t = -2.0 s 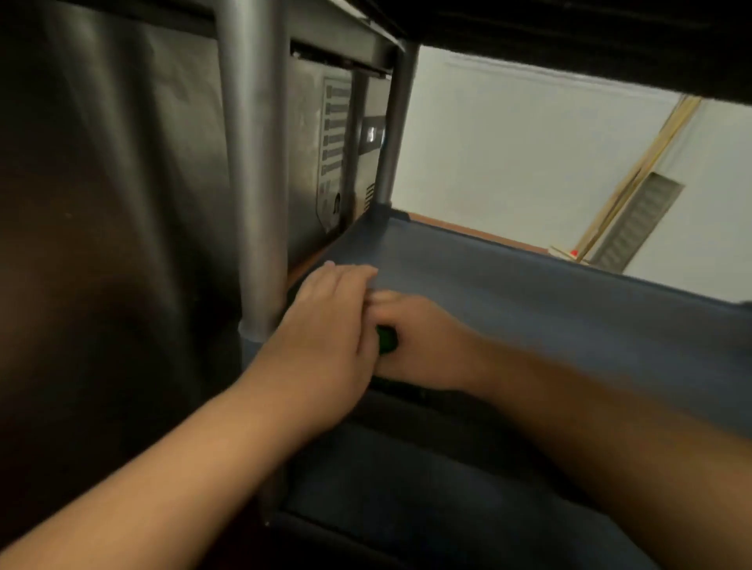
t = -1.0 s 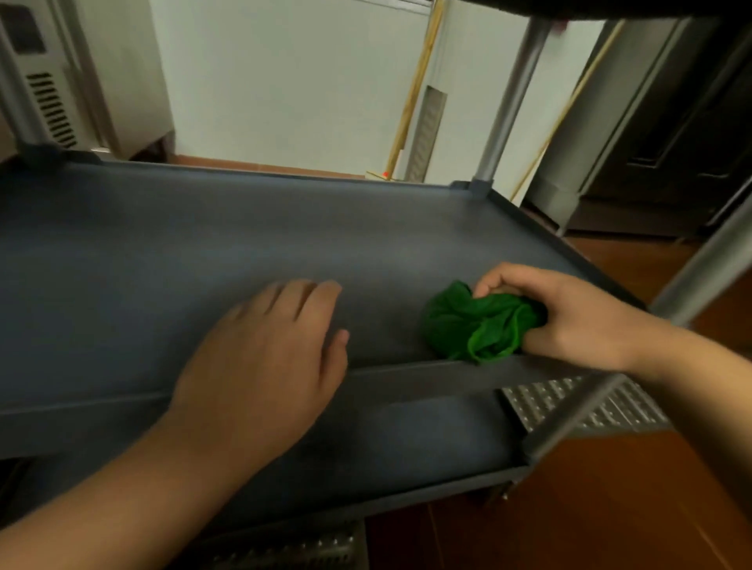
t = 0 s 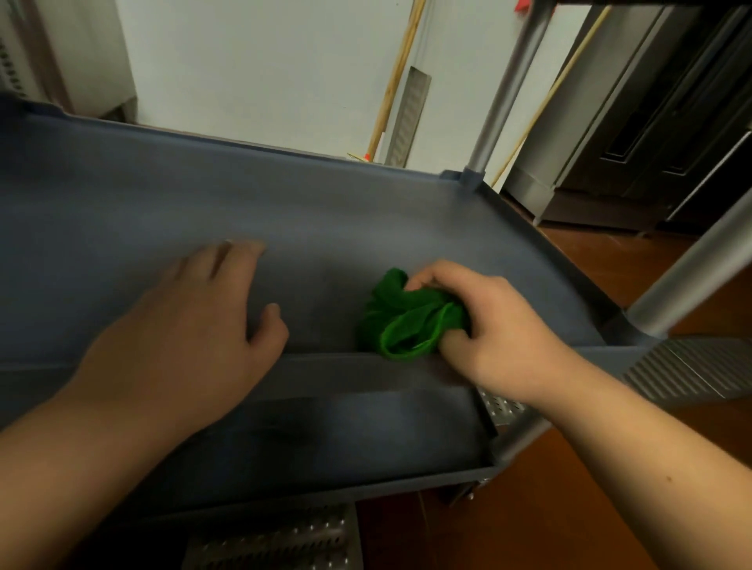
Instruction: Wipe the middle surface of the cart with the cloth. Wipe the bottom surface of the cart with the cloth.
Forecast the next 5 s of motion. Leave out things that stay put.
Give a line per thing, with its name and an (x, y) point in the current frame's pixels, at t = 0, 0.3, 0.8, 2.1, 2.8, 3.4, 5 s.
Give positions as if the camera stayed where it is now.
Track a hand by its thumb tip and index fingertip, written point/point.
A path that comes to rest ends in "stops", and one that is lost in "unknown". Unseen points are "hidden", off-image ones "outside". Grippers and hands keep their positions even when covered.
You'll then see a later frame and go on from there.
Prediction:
green cloth: (409, 317) (213, 322) outside (440, 417) (420, 420) (318, 430) (98, 448)
left hand: (273, 301)/(259, 248) (149, 251)/(158, 199) outside (284, 464)/(291, 410) (187, 485)/(199, 426) (112, 497)/(128, 431) (5, 532)/(10, 441)
right hand: (453, 336)/(407, 295) (226, 342)/(181, 283) outside (454, 444)/(451, 396) (415, 437)/(429, 409) (313, 452)/(331, 419) (103, 478)/(96, 436)

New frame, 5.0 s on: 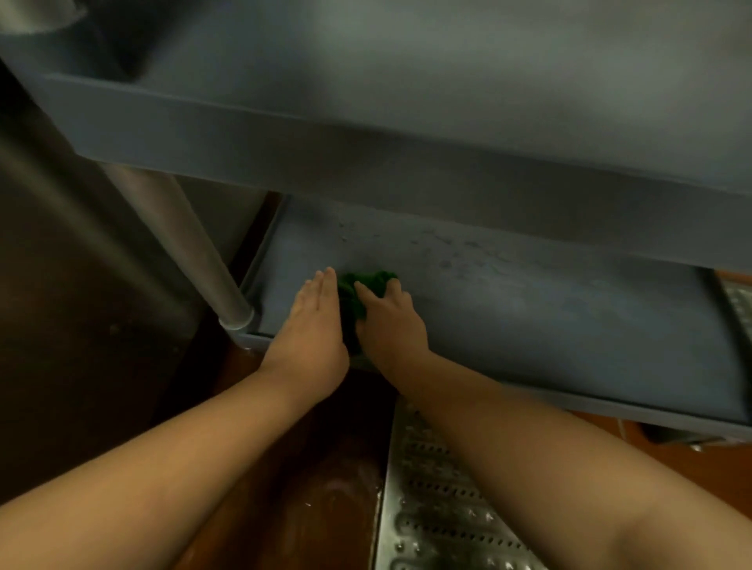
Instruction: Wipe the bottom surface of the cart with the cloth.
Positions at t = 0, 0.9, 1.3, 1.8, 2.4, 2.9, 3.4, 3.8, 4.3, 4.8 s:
green cloth: (364, 291) (689, 353) (672, 341) (436, 294) (274, 280) (450, 290) (640, 327) (712, 338) (687, 333) (673, 324)
left hand: (325, 336)/(325, 265) (581, 377)/(575, 327) (526, 366)/(521, 319) (370, 334)/(363, 286) (280, 353)/(267, 293) (401, 345)/(390, 288) (530, 376)/(527, 319) (567, 399)/(565, 359) (510, 388)/(530, 357) (508, 386)/(528, 356)
right hand: (370, 317)/(360, 282) (703, 378)/(703, 341) (664, 359)/(682, 334) (424, 314)/(443, 281) (283, 295)/(273, 269) (463, 309)/(460, 276) (654, 346)/(653, 318) (715, 359)/(724, 330) (680, 353)/(693, 326) (667, 342)/(681, 318)

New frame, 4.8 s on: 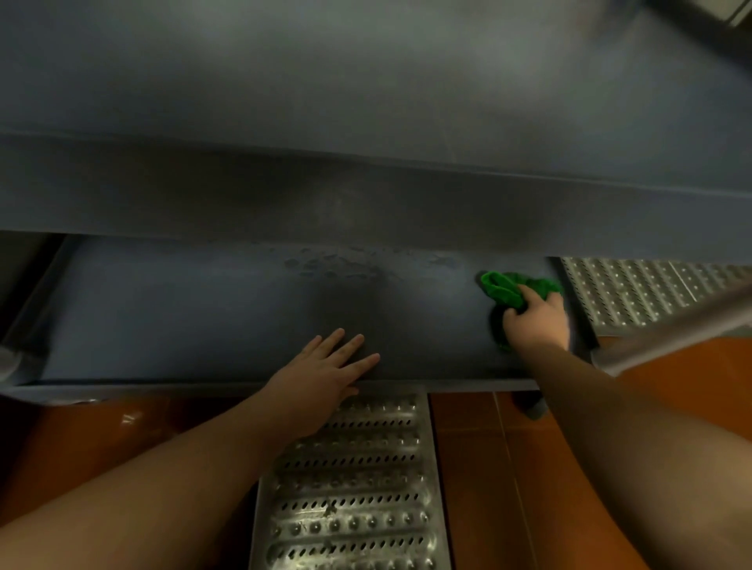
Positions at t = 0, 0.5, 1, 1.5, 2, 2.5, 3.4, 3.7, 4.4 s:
green cloth: (515, 291) (424, 285) (256, 279) (117, 283) (238, 273) (375, 271) (539, 288) (444, 292) (149, 279)
left hand: (359, 384)/(378, 348) (298, 382)/(303, 331) (196, 379)/(204, 333) (132, 379)/(135, 332) (243, 371)/(233, 326) (328, 373)/(313, 315) (367, 376)/(353, 325) (359, 371)/(338, 316) (172, 402)/(137, 335)
right hand: (510, 310)/(522, 285) (419, 303)/(431, 279) (249, 297)/(266, 262) (130, 302)/(126, 265) (253, 287)/(253, 253) (383, 287)/(388, 258) (542, 309)/(548, 281) (441, 312)/(451, 282) (154, 298)/(160, 258)

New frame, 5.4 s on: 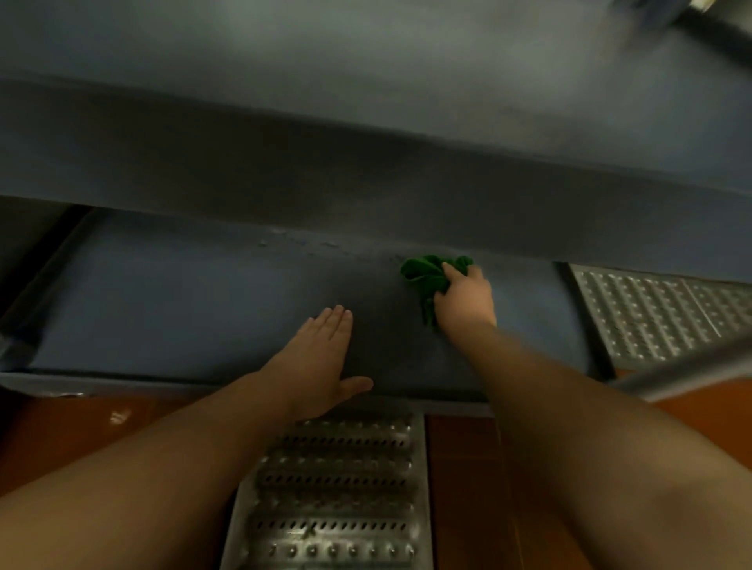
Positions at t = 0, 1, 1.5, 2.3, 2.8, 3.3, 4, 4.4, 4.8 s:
green cloth: (434, 276) (471, 282) (251, 257) (281, 277) (558, 320) (488, 309) (270, 306) (155, 434) hidden
left hand: (374, 377)/(351, 306) (336, 351)/(324, 299) (138, 335)/(118, 283) (217, 349)/(197, 297) (424, 361)/(409, 311) (332, 347)/(316, 295) (195, 347)/(175, 298) outside unknown
right hand: (442, 286)/(449, 262) (469, 297)/(481, 271) (249, 274)/(266, 241) (304, 292)/(299, 253) (571, 344)/(576, 310) (486, 328)/(501, 301) (280, 330)/(287, 287) (178, 470)/(181, 379) unknown

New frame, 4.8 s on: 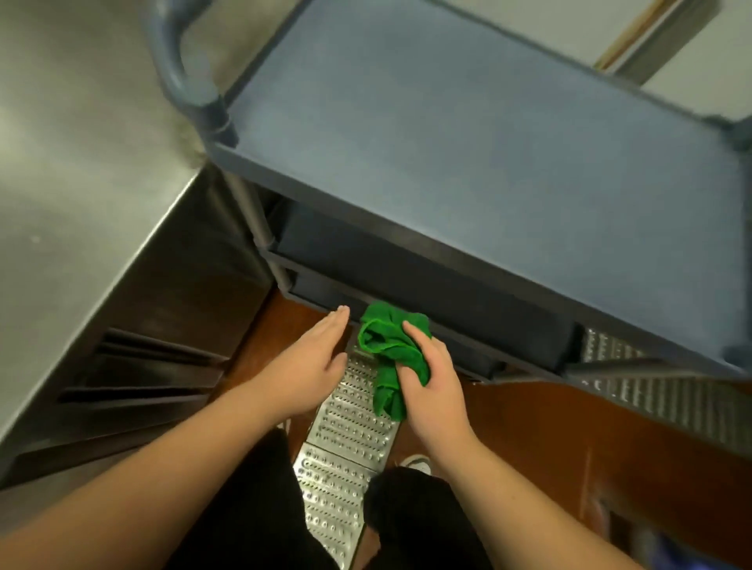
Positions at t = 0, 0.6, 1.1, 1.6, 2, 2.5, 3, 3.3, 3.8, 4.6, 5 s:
green cloth: (391, 347) outside outside outside outside outside outside outside outside outside (413, 139)
left hand: (345, 352)/(348, 302) outside outside outside outside outside outside outside outside (577, 54)/(569, 51) (466, 167)/(460, 164)

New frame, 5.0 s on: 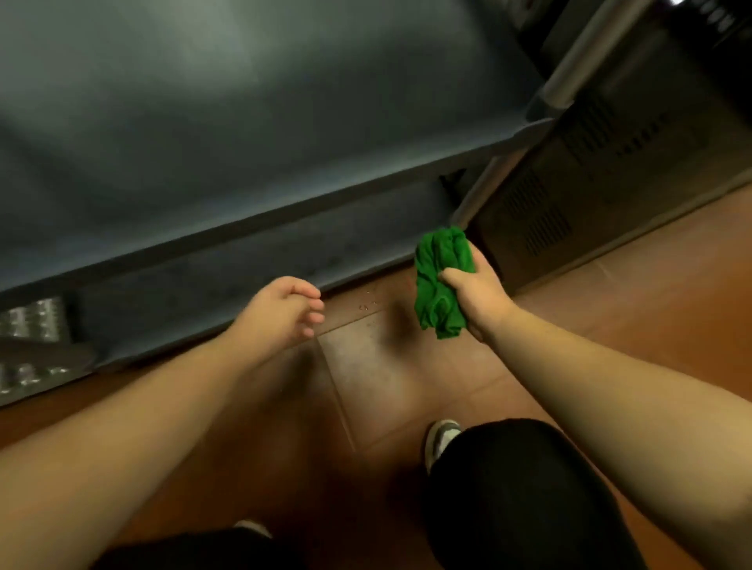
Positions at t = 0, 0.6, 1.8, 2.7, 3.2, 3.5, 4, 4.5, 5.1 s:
green cloth: (442, 280) (423, 191) (370, 228) (175, 294) (77, 337) (139, 315) (354, 234) (409, 211) (353, 214)
left hand: (300, 305)/(316, 298) (286, 315)/(295, 304) (266, 329)/(263, 287) (159, 382)/(148, 343) (141, 402)/(131, 370) (177, 382)/(162, 344) (295, 308)/(285, 270) (325, 300)/(320, 264) (285, 313)/(279, 276)
right hand: (439, 283)/(442, 246) (421, 193)/(428, 173) (370, 240)/(375, 213) (178, 313)/(173, 281) (95, 354)/(62, 329) (162, 326)/(132, 300) (364, 251)/(356, 220) (414, 221)/(416, 195) (352, 231)/(354, 206)

